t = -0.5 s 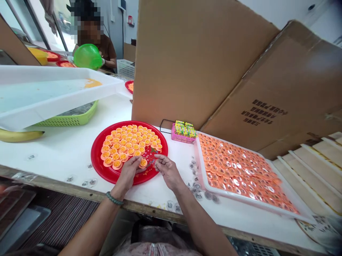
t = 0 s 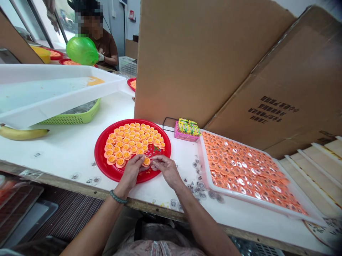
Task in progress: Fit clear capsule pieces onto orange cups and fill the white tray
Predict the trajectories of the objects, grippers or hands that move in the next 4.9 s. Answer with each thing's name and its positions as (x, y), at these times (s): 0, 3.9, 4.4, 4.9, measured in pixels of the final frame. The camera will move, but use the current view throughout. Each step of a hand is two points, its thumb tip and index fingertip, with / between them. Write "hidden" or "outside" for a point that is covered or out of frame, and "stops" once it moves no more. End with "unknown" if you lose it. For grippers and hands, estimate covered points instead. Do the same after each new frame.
orange cup: (161, 146) (161, 146) (163, 142) (153, 154)
left hand: (146, 156)/(147, 157) (155, 161)/(151, 160) (137, 159)/(136, 156) (139, 156)/(140, 153)
right hand: (153, 162)/(153, 158) (247, 173)/(242, 168) (162, 144)/(163, 142) (153, 155)/(153, 149)

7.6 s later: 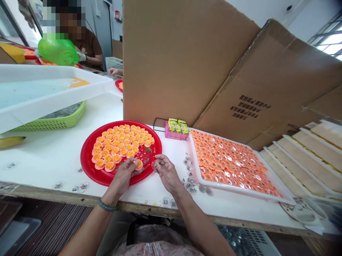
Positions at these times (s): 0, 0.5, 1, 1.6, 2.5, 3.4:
clear capsule piece: (155, 164) (153, 165) (152, 167) (151, 168) (141, 166) (142, 167)
left hand: (141, 161)/(138, 161) (141, 162)/(139, 161) (141, 161)/(138, 161) (141, 162)/(138, 161) (142, 164)/(144, 162) (145, 171)/(147, 164)
right hand: (157, 165)/(157, 157) (155, 166)/(154, 160) (153, 166)/(153, 162) (153, 167)/(152, 165) (142, 163)/(140, 162) (140, 164)/(139, 165)

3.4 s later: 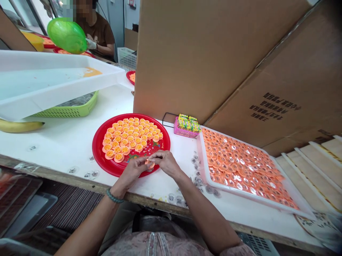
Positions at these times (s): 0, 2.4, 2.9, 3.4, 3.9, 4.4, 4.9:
orange cup: (119, 158) hidden (124, 158) (129, 163) (135, 161) (142, 159) (148, 164)
left hand: (153, 166)/(155, 159) (161, 167)/(155, 160) (120, 150)/(116, 149) (127, 161)/(124, 159) (136, 162)/(133, 158) (147, 162)/(143, 157) (151, 167)/(150, 165)
right hand: (149, 159)/(148, 160) (259, 172)/(255, 171) (182, 182)/(177, 180) (183, 181)/(178, 179) (172, 178)/(167, 176) (173, 191)/(171, 190) (150, 159)/(145, 160)

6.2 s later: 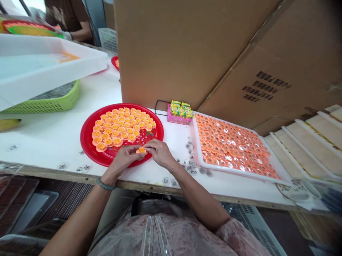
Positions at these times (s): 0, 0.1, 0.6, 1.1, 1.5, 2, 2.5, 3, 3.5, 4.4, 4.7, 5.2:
clear capsule piece: hidden hidden hidden hidden (163, 160) (145, 148) (139, 147) (139, 148) (142, 148) hidden hidden hidden
left hand: (146, 154)/(145, 150) (145, 151)/(145, 150) (143, 147)/(142, 144) (145, 149)/(140, 144) (144, 148)/(142, 144) (138, 147)/(142, 142) (139, 146)/(141, 141) (139, 147)/(144, 143) (144, 151)/(140, 139) (145, 149)/(143, 146) (143, 147)/(142, 149) (142, 146)/(141, 149)
right hand: (146, 149)/(141, 149) (147, 149)/(141, 149) (166, 181)/(162, 178) (163, 168)/(161, 166) (165, 158)/(161, 154) (147, 148)/(145, 148) (142, 146)/(141, 145) (140, 146)/(139, 146) (143, 153)/(141, 149) (208, 147)/(208, 147) (154, 135)/(152, 134) (142, 137)/(136, 134)

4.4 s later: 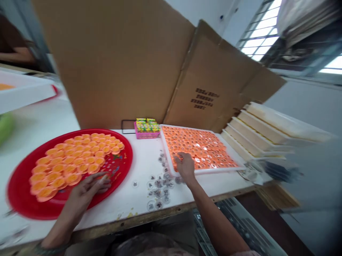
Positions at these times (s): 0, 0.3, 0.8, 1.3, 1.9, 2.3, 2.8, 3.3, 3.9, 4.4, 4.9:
orange cup: (96, 161) (96, 161) (101, 161) (99, 169) (96, 178) (100, 179) stops
clear capsule piece: (135, 184) (135, 184) (135, 184) (135, 184) (135, 184) (135, 184) (132, 182) (129, 179) (103, 179) stops
left hand: (106, 177)/(106, 173) (104, 175)/(105, 177) (103, 175)/(104, 177) (93, 172)/(96, 168) (98, 173)/(101, 173) (101, 173)/(104, 173) (102, 174)/(103, 173) (104, 175)/(106, 172) (103, 176)/(109, 172) (100, 181)/(107, 174) (106, 181)/(112, 173)
right hand: (175, 156)/(176, 155) (118, 158)/(116, 157) (107, 162)/(99, 161) (100, 172)/(103, 165) (103, 179)/(99, 179) (141, 176)/(137, 177) (138, 186)/(131, 181) (125, 179)/(128, 176) (101, 176)/(104, 175) (103, 175)/(101, 178) (105, 176)/(104, 177)

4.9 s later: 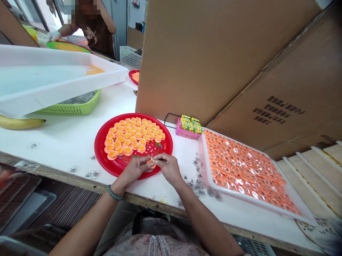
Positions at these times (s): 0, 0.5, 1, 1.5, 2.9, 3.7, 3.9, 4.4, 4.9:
orange cup: (141, 149) (141, 149) (141, 149) (141, 149) (142, 148) (147, 156) stops
left hand: (155, 165)/(158, 159) (155, 164)/(154, 157) (153, 164)/(150, 160) (156, 169)/(151, 153) (154, 164)/(152, 166) (148, 155)/(150, 151) (147, 155)/(148, 150) (146, 155)/(147, 153) (153, 158)/(150, 154)
right hand: (154, 160)/(152, 160) (155, 165)/(155, 157) (149, 166)/(148, 157) (151, 166)/(150, 161) (144, 148)/(143, 144) (150, 157)/(146, 153) (150, 159)/(147, 156) (148, 165)/(146, 161) (150, 163)/(151, 155)

